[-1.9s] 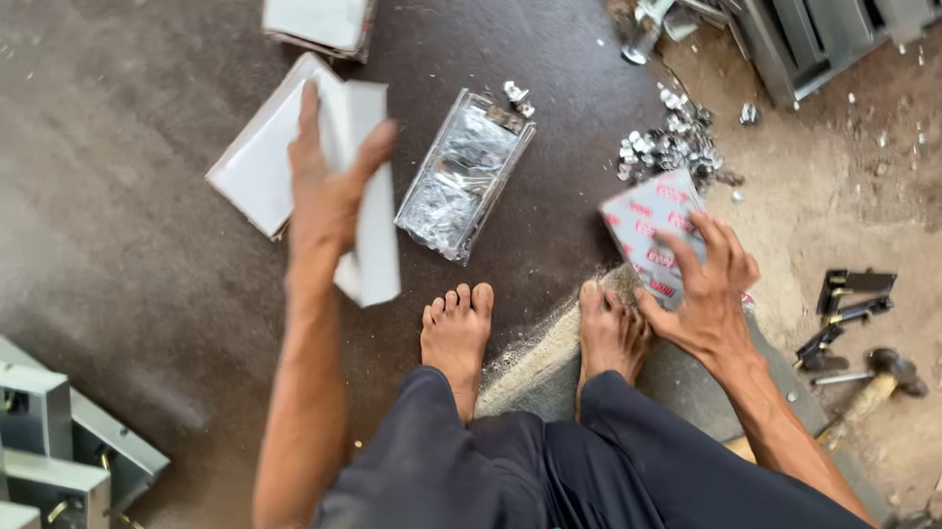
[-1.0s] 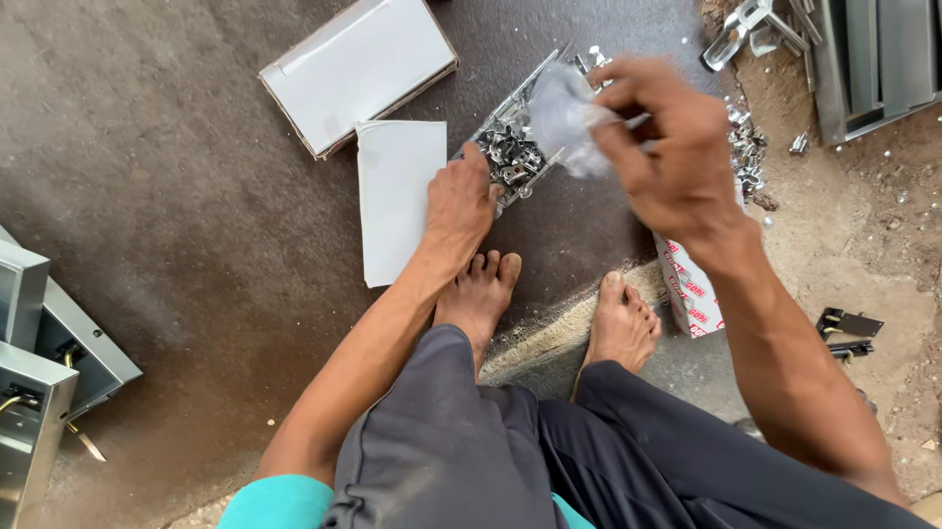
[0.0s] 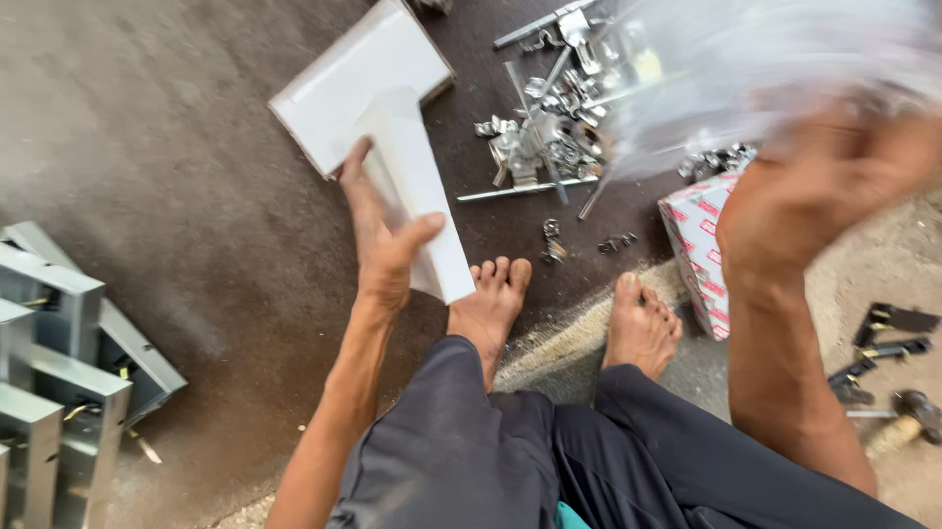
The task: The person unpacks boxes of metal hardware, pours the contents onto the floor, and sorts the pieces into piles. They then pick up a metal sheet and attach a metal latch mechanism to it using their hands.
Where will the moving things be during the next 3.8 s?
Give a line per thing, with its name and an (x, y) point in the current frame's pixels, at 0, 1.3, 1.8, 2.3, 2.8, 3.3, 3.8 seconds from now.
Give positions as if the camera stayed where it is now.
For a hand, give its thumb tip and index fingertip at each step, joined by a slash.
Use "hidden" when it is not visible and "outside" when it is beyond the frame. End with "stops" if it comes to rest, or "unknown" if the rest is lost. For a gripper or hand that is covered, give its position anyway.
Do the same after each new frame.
white cardboard box tray: (415, 191) (610, 173) (613, 208) hidden hidden hidden hidden
red-printed GOPI box lid: (702, 250) (697, 179) (695, 185) (689, 165) (750, 216) (719, 216) hidden
left hand: (444, 222)/(385, 143) (646, 204)/(601, 118) (614, 158)/(631, 143) (661, 179)/(633, 114) (668, 216)/(662, 195) (628, 218)/(623, 195) (600, 161)/(595, 159)
right hand: (709, 118)/(708, 106) (632, 255)/(703, 167) (649, 254)/(698, 175) (658, 233)/(685, 165) (692, 293)/(724, 265) (688, 308)/(716, 270) outside

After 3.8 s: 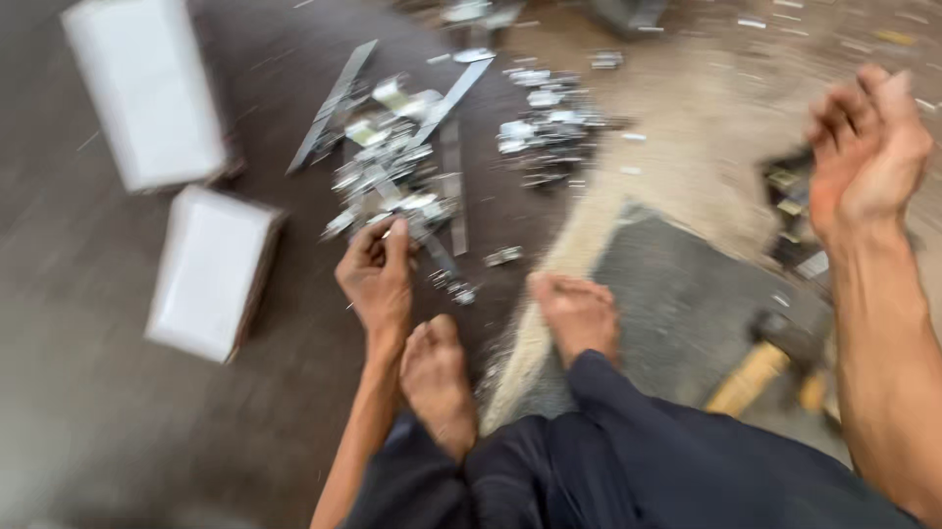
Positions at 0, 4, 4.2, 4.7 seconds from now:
bunch of small metal clips: (386, 176) (386, 176) (359, 166) (487, 185)
left hand: (399, 224)/(400, 221) (305, 107)/(259, 67) (368, 182)/(300, 137) (510, 248)/(464, 143)
right hand: (868, 105)/(840, 89) (393, 72)/(375, 39) (363, 164)/(332, 123) (505, 228)/(480, 183)

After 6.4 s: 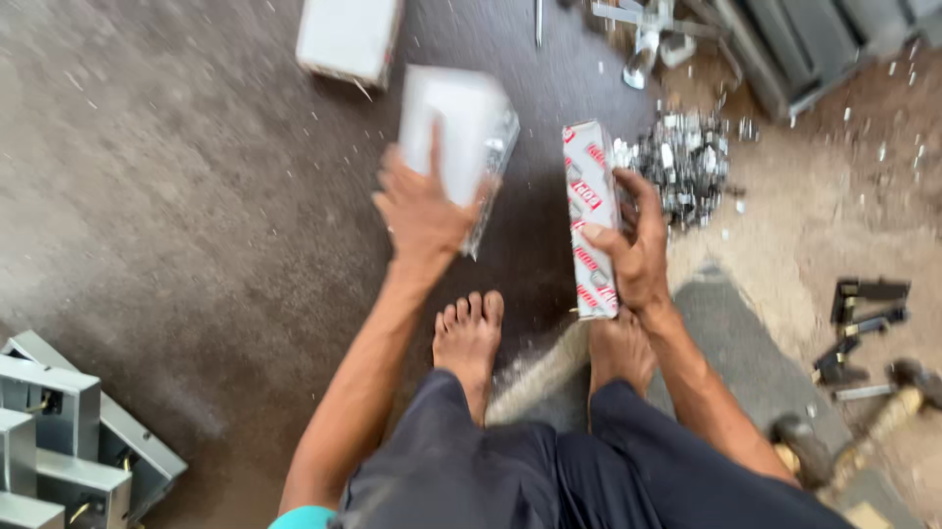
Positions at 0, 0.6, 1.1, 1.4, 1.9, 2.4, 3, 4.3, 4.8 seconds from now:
white cardboard box tray: (449, 135) (322, 220) (322, 220) (322, 220) (322, 220) (306, 216) (428, 192) (531, 198) (550, 209)
red-printed GOPI box lid: (592, 220) (613, 261) (613, 261) (613, 261) (613, 261) (613, 261) (613, 261) (577, 199) (616, 204)
clear plastic hardware bag: (497, 162) (458, 156) (453, 181) (403, 219) (442, 226) (596, 189) (449, 183) hidden (580, 232)
left hand: (490, 187)/(416, 123) (404, 245)/(399, 245) (430, 220)/(433, 231) (377, 252)/(378, 266) (365, 233)/(373, 229) (368, 239)/(286, 183) (392, 212)/(409, 188) (541, 225)/(526, 153) (558, 201)/(556, 161)
right hand: (589, 243)/(622, 183) (444, 223)/(442, 214) (451, 202)/(453, 188) (437, 206)/(425, 204) (463, 263)/(449, 233) (622, 224)/(621, 198) (492, 187)/(487, 166) (580, 240)/(604, 168) (617, 249)/(635, 173)

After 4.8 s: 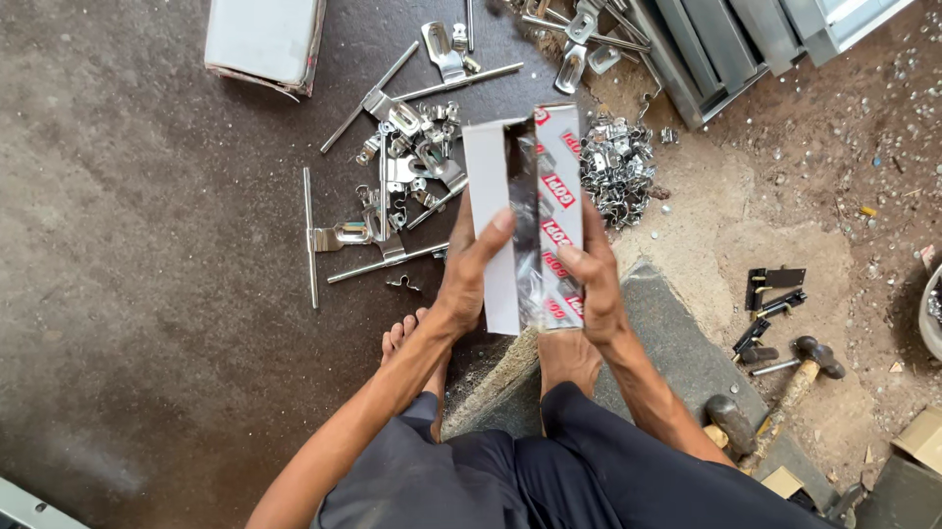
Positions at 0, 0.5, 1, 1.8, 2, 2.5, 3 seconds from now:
white cardboard box tray: (495, 223) (515, 205) hidden hidden hidden hidden hidden
red-printed GOPI box lid: (559, 216) (562, 222) (534, 197) outside hidden hidden hidden
metal latch with rod: (330, 237) (330, 237) (330, 237) (330, 237) (330, 237) (309, 215) (254, 200)
metal latch with rod: (439, 198) (439, 198) (439, 198) (439, 198) (439, 198) (460, 183) (480, 197)
left hand: (503, 215)/(497, 171) (530, 218)/(508, 154) (554, 220)/(532, 191) (522, 202)/(524, 194) (385, 213)/(375, 195) (341, 234)/(322, 201) (268, 206)/(262, 201)
right hand: (563, 260)/(576, 182) (563, 279)/(587, 191) (529, 280)/(566, 199) (908, 281)/(862, 251) (683, 222)/(680, 208) (448, 213)/(441, 186) (495, 219)/(500, 190)

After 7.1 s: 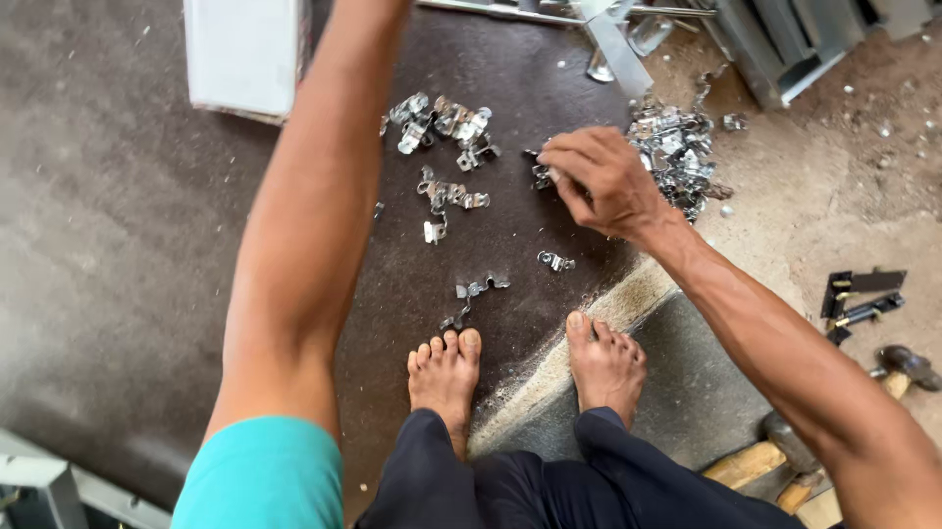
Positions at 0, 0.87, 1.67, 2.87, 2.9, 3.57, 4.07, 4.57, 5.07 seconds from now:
white cardboard box tray: (241, 56) (241, 56) (241, 56) (419, 307) (422, 318) (539, 366) (264, 401) (215, 444) (215, 444)
red-printed GOPI box lid: hidden hidden hidden (455, 317) (469, 325) (576, 368) (683, 367) stops
clear plastic hardware bag: hidden hidden hidden hidden hidden (424, 216) (424, 216) (438, 219) (484, 222)
bunch of small metal clips: (446, 147) (517, 242) (660, 168) (626, 240) (626, 240) hidden hidden hidden hidden
right hand: (555, 175)/(546, 159) (537, 334)/(529, 275) (608, 262)/(634, 196) (446, 302)/(490, 180) (473, 300)/(515, 182) (596, 311)/(579, 244) (644, 251)/(663, 207) (474, 198)/(488, 191) (521, 207)/(534, 196)

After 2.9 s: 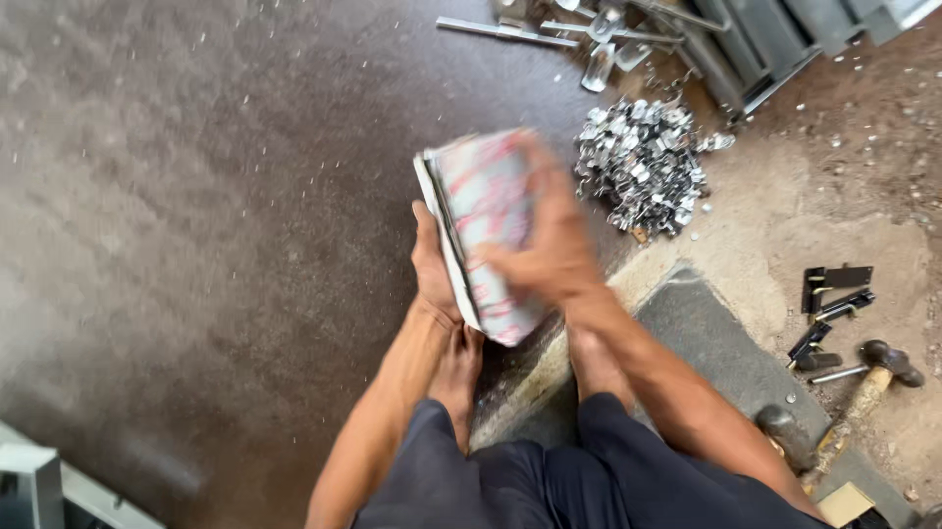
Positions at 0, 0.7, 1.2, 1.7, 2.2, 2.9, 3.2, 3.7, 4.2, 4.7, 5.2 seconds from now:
white cardboard box tray: (446, 242) (559, 240) (304, 298) (264, 318) (264, 318) (264, 318) (264, 318) (294, 273) (459, 256) (544, 263) (493, 266)
red-printed GOPI box lid: (493, 228) (585, 295) (682, 297) (682, 297) (682, 297) (682, 297) (682, 297) (682, 297) (682, 297) (682, 297) (685, 274)
clear plastic hardware bag: hidden (443, 174) (443, 174) (453, 188) (497, 179) (589, 165) (691, 148) (622, 180) (491, 293) (523, 284) (492, 272)
bunch of metal latches and rods: hidden hidden hidden hidden hidden (490, 193) (505, 188) (536, 171) stops
left hand: (414, 195)/(491, 174) (563, 285)/(513, 183) (403, 284)/(333, 219) (498, 255)/(429, 185) (506, 251)/(434, 173) (494, 213)/(486, 144) (506, 224)/(498, 147) (346, 274)/(255, 197) (476, 256)/(448, 199) (512, 264)/(500, 212) (480, 261)/(441, 206)
right hand: (489, 239)/(529, 129) (600, 256)/(582, 207) (643, 201)/(658, 167) (485, 174)/(497, 171) (531, 165)/(544, 152) (642, 145)/(663, 84) (758, 163)/(769, 134) (705, 162)/(731, 83) (501, 302)/(488, 295) (527, 295)/(529, 254) (684, 337)/(717, 232)

